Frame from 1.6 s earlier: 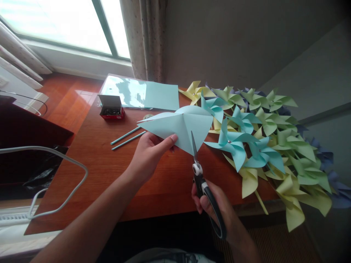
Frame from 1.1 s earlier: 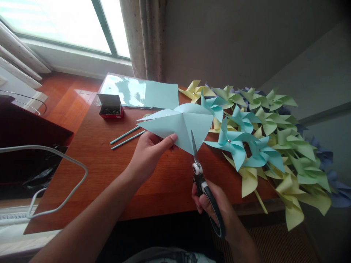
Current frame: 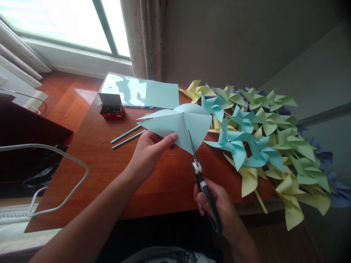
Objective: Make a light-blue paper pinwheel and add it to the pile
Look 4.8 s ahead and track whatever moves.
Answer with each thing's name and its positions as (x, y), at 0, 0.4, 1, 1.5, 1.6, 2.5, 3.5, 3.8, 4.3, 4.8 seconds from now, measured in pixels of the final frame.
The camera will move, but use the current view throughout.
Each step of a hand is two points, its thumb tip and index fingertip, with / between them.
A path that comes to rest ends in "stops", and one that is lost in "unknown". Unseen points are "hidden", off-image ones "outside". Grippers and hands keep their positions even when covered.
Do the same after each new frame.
creased light-blue paper square: (182, 123) (181, 123) (178, 126) (180, 128) (181, 128) (183, 130) stops
left hand: (179, 135)/(175, 138) (179, 135)/(175, 137) (180, 135)/(176, 134) (184, 140)/(181, 138) (184, 140)/(182, 139) (188, 144)/(184, 140) stops
right hand: (196, 192)/(196, 198) (194, 191)/(195, 197) (189, 194)/(195, 198) (192, 189)/(193, 196) stops

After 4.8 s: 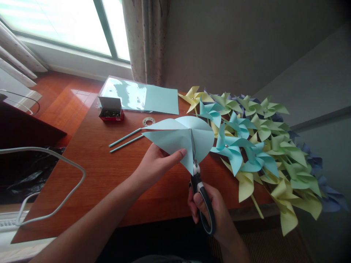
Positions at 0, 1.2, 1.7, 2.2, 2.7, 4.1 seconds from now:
creased light-blue paper square: (185, 137) (182, 141) (186, 155) (188, 139) (177, 142) (195, 135)
black and white scissors: (196, 171) (226, 161) (247, 150) (225, 158) (206, 166) (257, 149)
left hand: (190, 151)/(186, 145) (176, 146)/(177, 140) (174, 143)/(183, 150) (187, 146)/(187, 135) (178, 139)/(173, 135) (193, 155)/(189, 152)
right hand: (193, 192)/(191, 201) (222, 183)/(210, 182) (218, 167)/(224, 162) unknown

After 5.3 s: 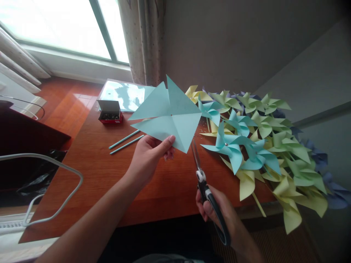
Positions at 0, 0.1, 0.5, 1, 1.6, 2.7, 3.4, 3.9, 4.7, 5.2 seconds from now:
creased light-blue paper square: (171, 115) (172, 116) (175, 118) (177, 119) stops
black and white scissors: (201, 177) (198, 178) (193, 176) (193, 175) stops
left hand: (176, 138)/(171, 147) (178, 138)/(173, 148) (181, 141)/(176, 155) (182, 143)/(176, 155) stops
right hand: (203, 199)/(197, 202) (200, 202)/(195, 205) (195, 200)/(190, 204) (195, 198)/(190, 202) (196, 196)/(191, 201) (195, 197)/(191, 201) (196, 198)/(191, 202) (196, 197)/(191, 202) (195, 194)/(193, 202) (194, 194)/(194, 202)

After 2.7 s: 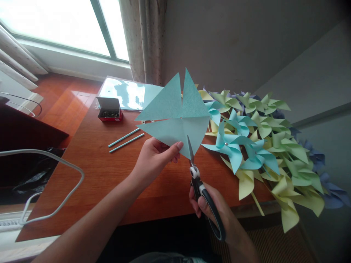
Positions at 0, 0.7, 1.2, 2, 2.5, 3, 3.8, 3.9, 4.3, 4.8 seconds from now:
creased light-blue paper square: (180, 118) (180, 118) (180, 117) (180, 117) (180, 116) (180, 115) (174, 122) (173, 125) (181, 125) (181, 125)

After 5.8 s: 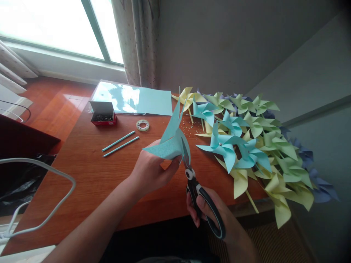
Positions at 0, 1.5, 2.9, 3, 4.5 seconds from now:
creased light-blue paper square: (174, 139) (181, 131) (183, 130) (183, 130) (179, 132)
left hand: (178, 158)/(181, 163) (185, 155)/(180, 151) (184, 155)/(179, 151) (184, 155)/(179, 150) (177, 148)/(173, 142)
right hand: (195, 194)/(189, 206) (195, 197)/(185, 203) (190, 194)/(188, 203) (190, 193)/(188, 202) (183, 197)/(185, 204)

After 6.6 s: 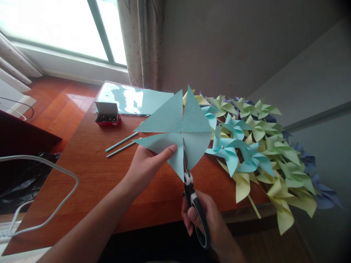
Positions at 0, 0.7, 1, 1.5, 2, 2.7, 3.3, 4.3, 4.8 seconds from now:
creased light-blue paper square: (181, 133) (186, 150) (189, 161) (197, 133) (185, 133) (174, 124) stops
black and white scissors: (188, 179) (238, 147) (242, 145) (250, 150) (229, 148) (214, 167) (191, 184) (189, 178) (189, 177)
left hand: (178, 146)/(175, 141) (179, 154)/(179, 147) (180, 164)/(181, 155) (176, 150)/(187, 147) (185, 154)/(182, 150) (173, 139)/(168, 145) (175, 141)/(168, 147) stops
right hand: (186, 208)/(183, 211) (226, 167)/(223, 166) (222, 167)/(221, 164) (212, 154)/(218, 158) (198, 156)/(200, 157) (210, 190)/(202, 193) (193, 211)/(190, 216) (191, 201)/(186, 206) (190, 200)/(186, 206)

